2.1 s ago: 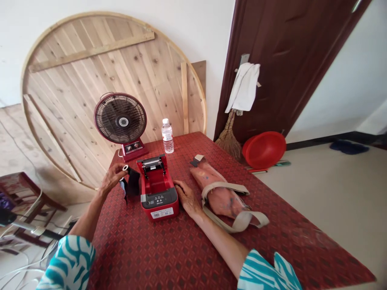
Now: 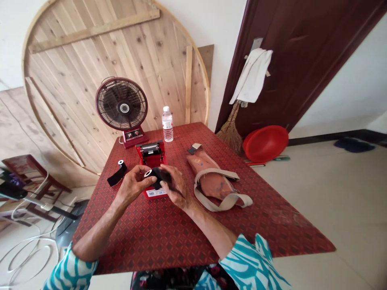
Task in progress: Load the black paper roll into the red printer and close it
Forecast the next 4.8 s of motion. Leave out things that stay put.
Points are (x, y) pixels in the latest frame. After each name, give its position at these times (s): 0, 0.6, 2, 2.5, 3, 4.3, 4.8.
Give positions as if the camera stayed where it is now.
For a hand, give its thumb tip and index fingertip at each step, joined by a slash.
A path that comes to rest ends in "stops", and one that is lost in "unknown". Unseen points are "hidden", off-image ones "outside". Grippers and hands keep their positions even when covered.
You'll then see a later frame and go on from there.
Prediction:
black paper roll: (154, 177) (161, 183) (162, 188) (162, 187) (159, 176) (155, 173) (155, 173)
left hand: (155, 178)/(151, 172) (157, 189)/(155, 179) (155, 188)/(156, 183) (155, 188)/(156, 183) (145, 176)/(149, 168) (160, 172)/(162, 167) (160, 170)/(162, 166)
right hand: (163, 183)/(160, 167) (171, 171)/(169, 178) (174, 171)/(169, 176) (170, 173)/(167, 175) (174, 170)/(169, 170) (176, 172)/(171, 171) (177, 172)/(171, 172)

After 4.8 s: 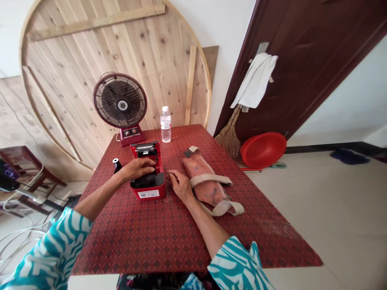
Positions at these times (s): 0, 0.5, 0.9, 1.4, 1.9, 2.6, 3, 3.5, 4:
left hand: (154, 171)/(156, 167) (148, 199)/(151, 187) (148, 196)/(149, 188) (148, 200)/(149, 187) (147, 200)/(147, 185) (129, 184)/(132, 174) (129, 179)/(133, 174) (134, 180)/(136, 170) (136, 181)/(137, 171)
right hand: (171, 175)/(165, 174) (171, 175)/(166, 175) (171, 164)/(168, 160) (160, 149)/(156, 146) (164, 173)/(156, 167) (165, 177)/(157, 168) (173, 170)/(169, 164) (171, 169)/(166, 166) (171, 170)/(166, 167)

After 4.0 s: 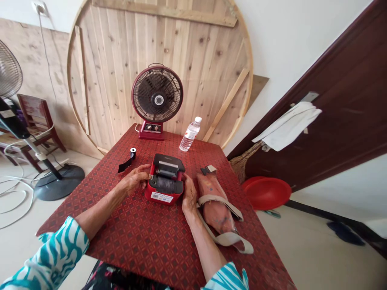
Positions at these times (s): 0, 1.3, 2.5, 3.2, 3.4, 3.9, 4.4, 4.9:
black paper roll: hidden (163, 171) (146, 144) (146, 151) stops
black paper roll: (133, 154) (133, 154) (133, 154) (133, 154) (133, 154) (135, 157) (146, 173) (159, 181)
left hand: (151, 176)/(151, 166) (162, 175)/(164, 176) (145, 145)/(146, 141) (138, 144)/(137, 138) (132, 157)/(134, 149) (136, 159)/(138, 157) (147, 181)/(147, 174) (160, 190)/(159, 183)
right hand: (189, 179)/(182, 174) (185, 179)/(179, 174) (183, 179)/(179, 175) (183, 180)/(178, 176) (182, 180)/(178, 176) (182, 180)/(178, 176) (182, 180)/(179, 176) (180, 192)/(182, 180)

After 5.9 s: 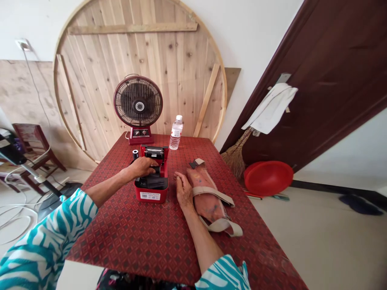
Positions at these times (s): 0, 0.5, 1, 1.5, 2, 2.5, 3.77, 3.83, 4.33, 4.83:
left hand: (153, 172)/(158, 168) (155, 174)/(159, 174) (151, 192)/(155, 181) (150, 190)/(153, 187) (148, 201)/(153, 191) (148, 202)/(151, 190) (133, 176)/(137, 169) (134, 176)/(137, 169) (138, 179)/(140, 169) (137, 179)/(141, 171)
right hand: (178, 178)/(174, 174) (177, 178)/(172, 174) (177, 179)/(173, 175) (176, 179)/(172, 175) (176, 153)/(175, 149) (170, 168)/(162, 164) (171, 182)/(166, 171) (173, 180)/(168, 170) (177, 177)/(173, 171) (176, 176)/(172, 172)

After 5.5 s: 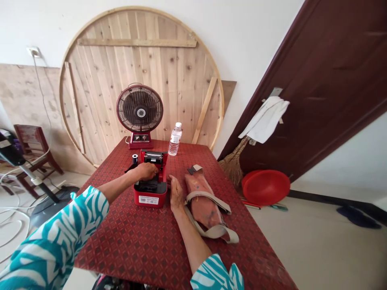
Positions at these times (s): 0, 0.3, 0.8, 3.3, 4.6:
black paper roll: (135, 160) (135, 160) (135, 160) (130, 170) (154, 195)
black paper roll: (151, 177) (152, 176) (154, 171) hidden (126, 167)
left hand: (155, 177)/(158, 179) (153, 180)/(155, 180) (155, 177)/(159, 173) (129, 166)/(136, 164) (155, 204)/(159, 188)

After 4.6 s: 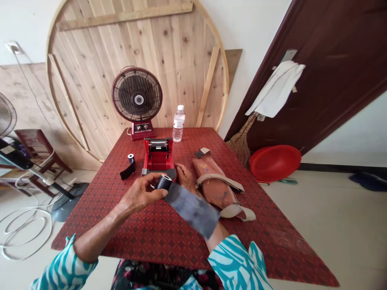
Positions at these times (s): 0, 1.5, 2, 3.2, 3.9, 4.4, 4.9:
red printer with black lid: (159, 161) (159, 161) (159, 161) (153, 168) (155, 169) (156, 171) (156, 173)
black paper roll: (164, 184) (156, 166) (160, 168) (158, 170) hidden hidden hidden
left hand: (167, 193)/(169, 177) (158, 167)/(165, 167) (159, 186)/(162, 176) (157, 185)/(163, 178) (157, 186)/(162, 179) (155, 188)/(157, 175) (142, 172)/(143, 175)
right hand: (178, 167)/(173, 165) (178, 168)/(172, 165) (178, 169)/(172, 166) (178, 140)/(173, 137) (176, 170)/(167, 163) (174, 173)/(166, 165) (175, 178)/(167, 166)

